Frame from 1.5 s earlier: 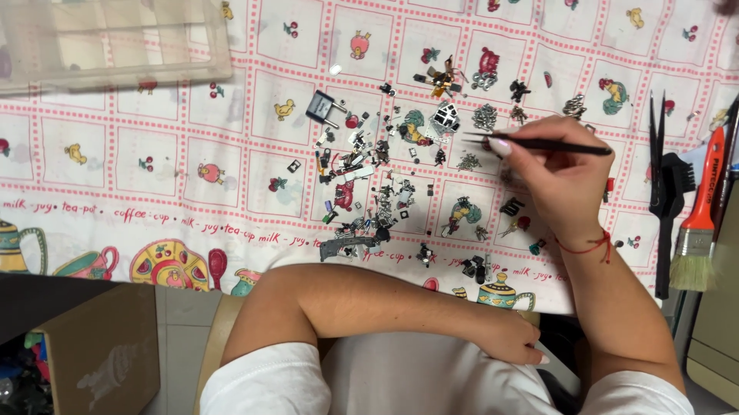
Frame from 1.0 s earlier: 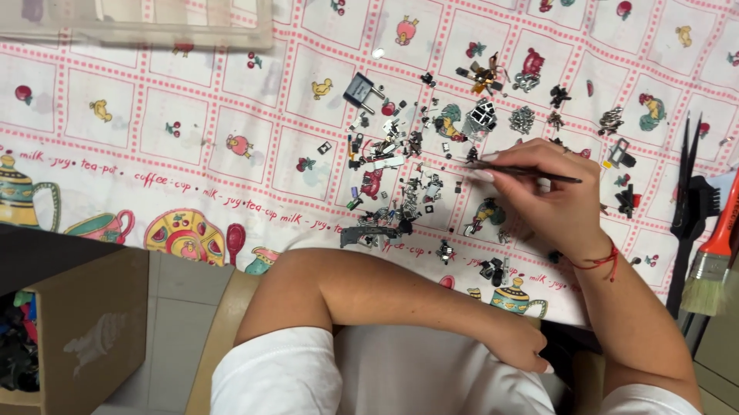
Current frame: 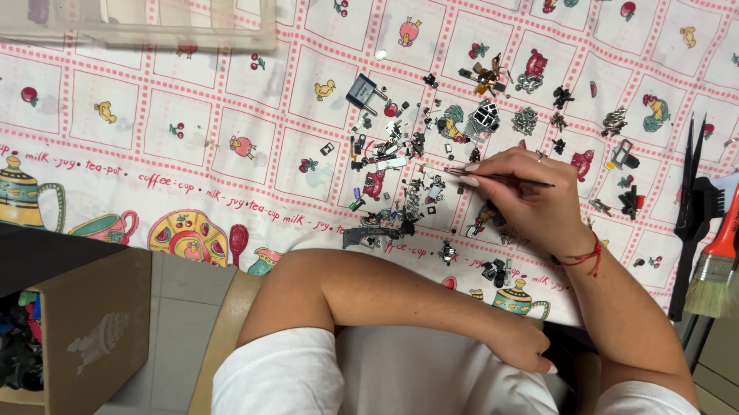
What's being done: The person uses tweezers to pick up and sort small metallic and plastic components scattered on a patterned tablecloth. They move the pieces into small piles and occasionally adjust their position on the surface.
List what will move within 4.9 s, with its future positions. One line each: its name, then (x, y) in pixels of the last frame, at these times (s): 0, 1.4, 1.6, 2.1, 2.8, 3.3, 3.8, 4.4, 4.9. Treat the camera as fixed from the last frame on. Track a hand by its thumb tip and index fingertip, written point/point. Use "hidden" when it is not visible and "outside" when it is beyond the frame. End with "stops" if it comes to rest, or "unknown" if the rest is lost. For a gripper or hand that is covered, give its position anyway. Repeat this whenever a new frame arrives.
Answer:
black tweezers: (499, 178) (654, 129) (656, 129) (661, 129) (666, 130) (667, 130) (668, 128) (653, 131) (639, 136)
left hand: (555, 370)/(520, 360) (563, 366)/(538, 360) stops
right hand: (474, 180)/(475, 173) (608, 128)/(625, 132) (610, 129)/(626, 132) (615, 127)/(636, 132) (619, 127)/(638, 132) (623, 127)/(640, 129) (623, 124)/(645, 125) (609, 128)/(624, 127) (591, 137)/(608, 134)

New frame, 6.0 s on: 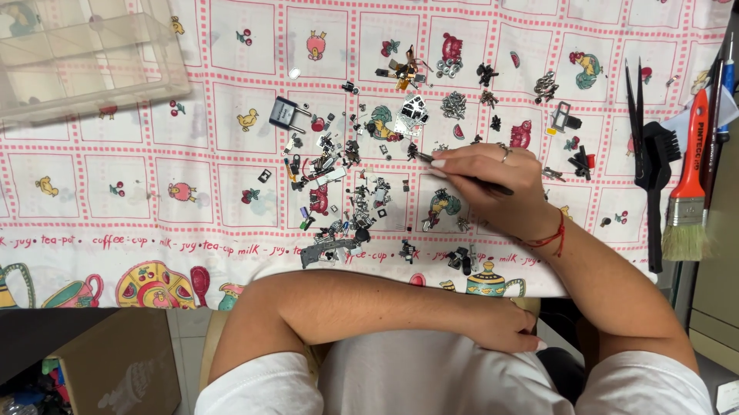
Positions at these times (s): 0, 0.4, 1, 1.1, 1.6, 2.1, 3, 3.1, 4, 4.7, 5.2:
black tweezers: (465, 174) (471, 170) (576, 93) (571, 92) (567, 94) (565, 97) (571, 96) (563, 103) (561, 106) (478, 145) (478, 144)
tiny black screw: hidden (418, 156) (500, 121) hidden hidden hidden hidden hidden hidden hidden hidden
right hand: (440, 171)/(442, 175) (445, 169)/(448, 171) (538, 98)/(547, 98) (536, 98)/(543, 96) (533, 97)/(537, 97) (531, 105)/(539, 104) (536, 104)/(542, 101) (529, 113)/(534, 111) (533, 119)/(534, 114) (451, 151)/(460, 143) (449, 154)/(459, 142)

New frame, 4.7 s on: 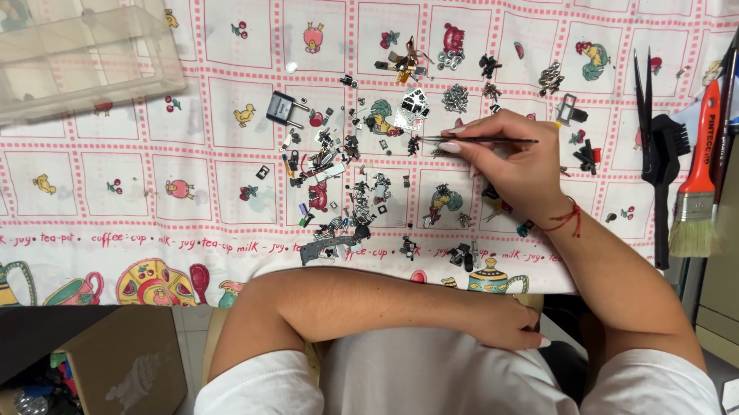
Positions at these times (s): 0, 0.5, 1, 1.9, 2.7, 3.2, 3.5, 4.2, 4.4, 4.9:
black tweezers: (480, 139) (480, 138) (482, 132) (580, 86) (579, 86) (579, 88) (580, 86) (477, 143) (476, 145) (487, 137)
right hand: (453, 145)/(462, 137) (451, 148)/(460, 136) (453, 144)/(462, 130) (540, 100)/(557, 83) (541, 104)/(557, 86) (543, 109)/(552, 91) (547, 102)/(561, 82) (453, 154)/(457, 138) (446, 157)/(453, 145) (459, 148)/(468, 135)

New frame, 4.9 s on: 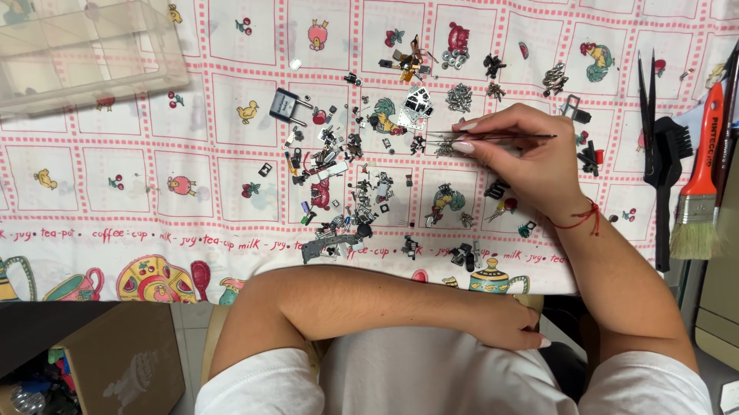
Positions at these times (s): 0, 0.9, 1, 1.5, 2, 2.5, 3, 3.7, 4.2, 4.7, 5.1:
black tweezers: (491, 136) (583, 94) (583, 95) (574, 99) (485, 140) (483, 143) (488, 140) (483, 141) (484, 142) (515, 129) (582, 100)
tiny black screw: hidden hidden hidden hidden hidden hidden hidden hidden (422, 144) (445, 131) (509, 114)
right hand: (463, 147)/(472, 134) (539, 101)/(561, 94) (537, 105)/(557, 98) (526, 107)/(549, 95) (461, 149)/(467, 135) (458, 151)/(464, 139) (460, 148)/(469, 136) (455, 147)/(463, 139) (456, 149)/(466, 141) (485, 134)/(495, 123) (537, 110)/(558, 99)

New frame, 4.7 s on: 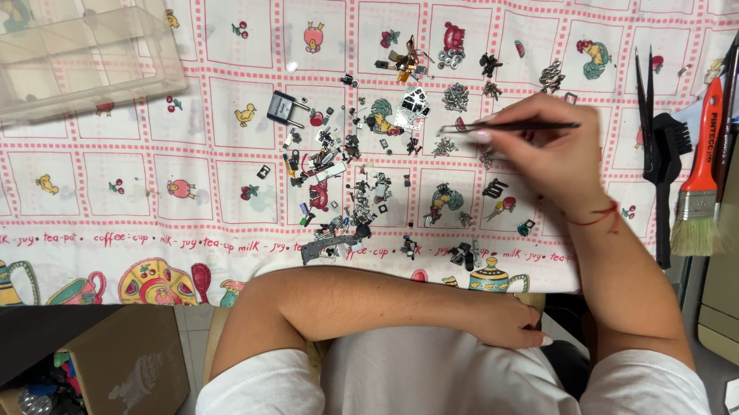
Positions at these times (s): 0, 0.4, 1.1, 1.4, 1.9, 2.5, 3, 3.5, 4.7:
black tweezers: (510, 127) (578, 97) (504, 136) (478, 149) (477, 149) (509, 131) (584, 92) (579, 95) (474, 145)
tiny black screw: (441, 130) (505, 112) hidden hidden hidden hidden hidden hidden hidden
tiny black screw: hidden hidden hidden hidden (415, 150) (440, 134) (502, 107) hidden hidden
right hand: (481, 132)/(491, 121) (533, 107)/(554, 96) (478, 143)/(483, 131) (451, 160)/(461, 148) (455, 155)/(462, 149) (479, 136)/(490, 129) (543, 92)/(563, 91) (536, 95)/(557, 96) (448, 153)/(457, 141)

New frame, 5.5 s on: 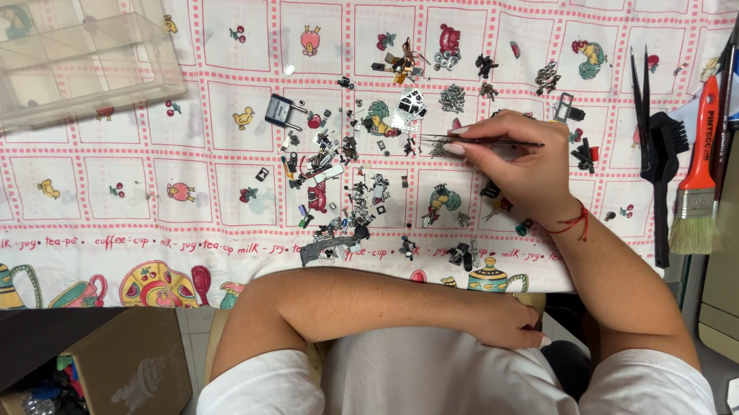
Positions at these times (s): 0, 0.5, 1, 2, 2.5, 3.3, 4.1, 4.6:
black tweezers: (483, 141) (475, 144) (471, 145) (574, 90) (573, 95) (578, 96) (542, 105) (481, 148)
tiny black screw: hidden hidden (411, 142) (496, 98) (502, 109) hidden hidden hidden
right hand: (457, 146)/(465, 137) (449, 152)/(456, 139) (449, 148)/(454, 143) (535, 91)/(553, 85) (534, 96)/(551, 95) (537, 97)/(559, 95) (502, 107)/(521, 102) (451, 153)/(459, 144)

